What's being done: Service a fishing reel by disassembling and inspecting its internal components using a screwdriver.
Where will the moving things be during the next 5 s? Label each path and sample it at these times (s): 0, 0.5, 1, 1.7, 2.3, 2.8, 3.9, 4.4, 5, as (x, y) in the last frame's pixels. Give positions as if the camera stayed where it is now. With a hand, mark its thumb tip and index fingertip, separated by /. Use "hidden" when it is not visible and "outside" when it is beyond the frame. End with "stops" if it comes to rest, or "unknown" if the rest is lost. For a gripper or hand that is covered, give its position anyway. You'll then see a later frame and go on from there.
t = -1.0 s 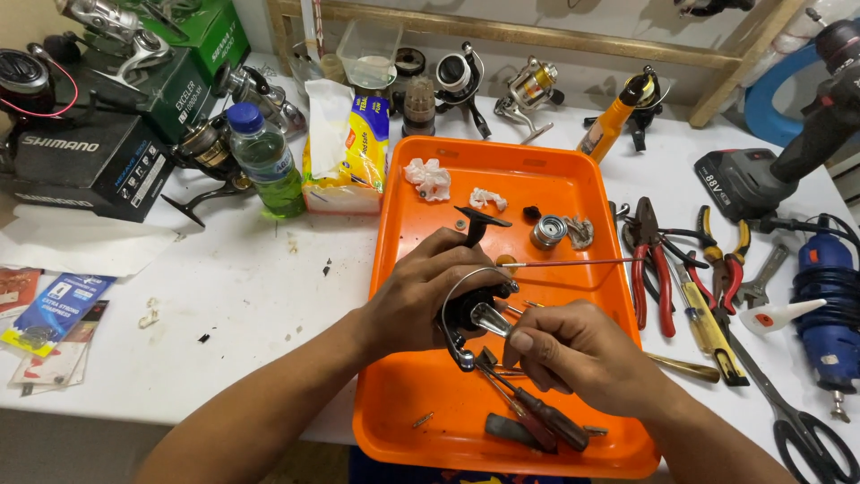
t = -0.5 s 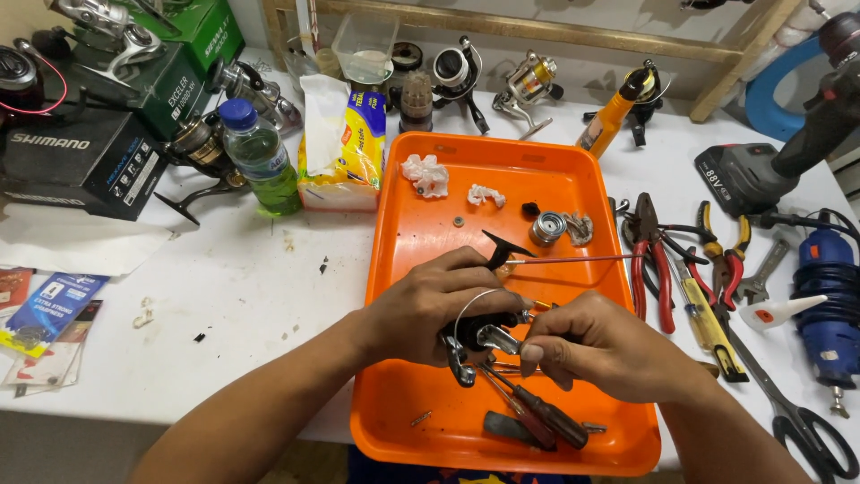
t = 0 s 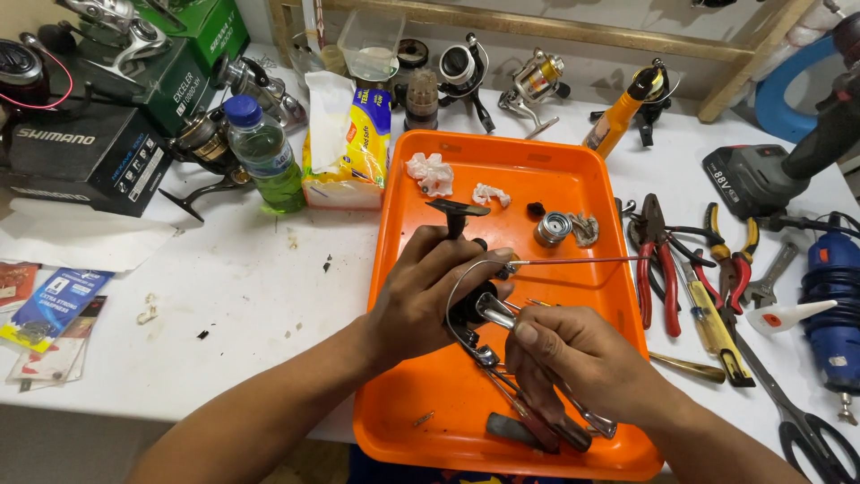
black spinning fishing reel: (469, 298) (474, 315) (471, 301) (476, 312) (467, 307) (474, 313) (462, 298) (458, 297) (461, 291)
chrome offset ring wrench: (507, 319) (509, 336) (507, 319) (514, 328) (505, 323) (513, 332) (504, 315) (497, 313) (500, 309)
left hand: (509, 285)/(507, 257) (503, 318)/(517, 295) (507, 283)/(507, 259) (506, 303)/(520, 277) (503, 286)/(510, 262) (506, 315)/(521, 285) (499, 312)/(506, 267) (499, 294)/(508, 268) (511, 290)/(509, 261)
right hand: (519, 328)/(515, 371) (522, 341)/(528, 370) (517, 330)/(513, 372) (529, 337)/(521, 366) (517, 332)/(510, 375) (524, 343)/(530, 381) (518, 322)/(520, 364) (509, 317)/(534, 372) (512, 311)/(546, 370)

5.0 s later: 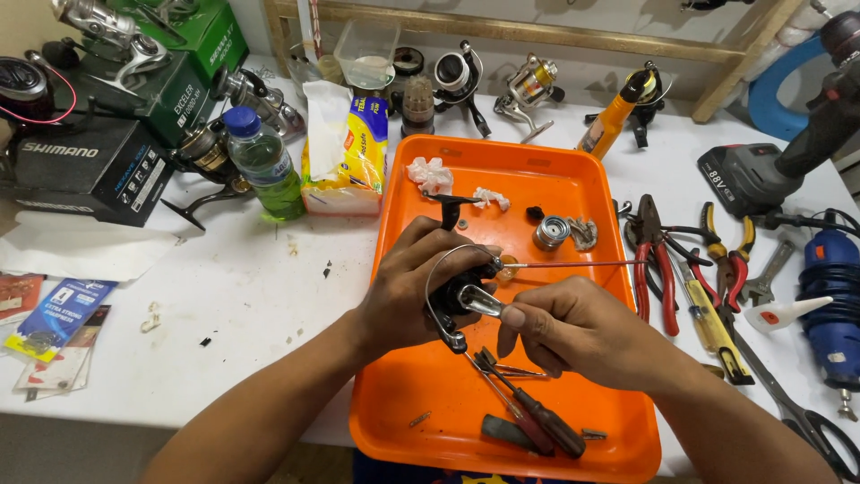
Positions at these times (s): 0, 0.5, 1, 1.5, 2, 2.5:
chrome offset ring wrench: (492, 307) (561, 282) (525, 295) (488, 304) (488, 311) (529, 314)
left hand: (501, 288)/(498, 259) (489, 299)/(488, 255) (490, 294)/(489, 254) (483, 302)/(488, 255) (489, 301)/(496, 276) (481, 289)/(494, 267)
right hand: (502, 308)/(537, 365) (584, 292)/(552, 335) (544, 301)/(531, 345) (499, 310)/(501, 352) (500, 312)/(526, 360) (541, 319)/(547, 348)

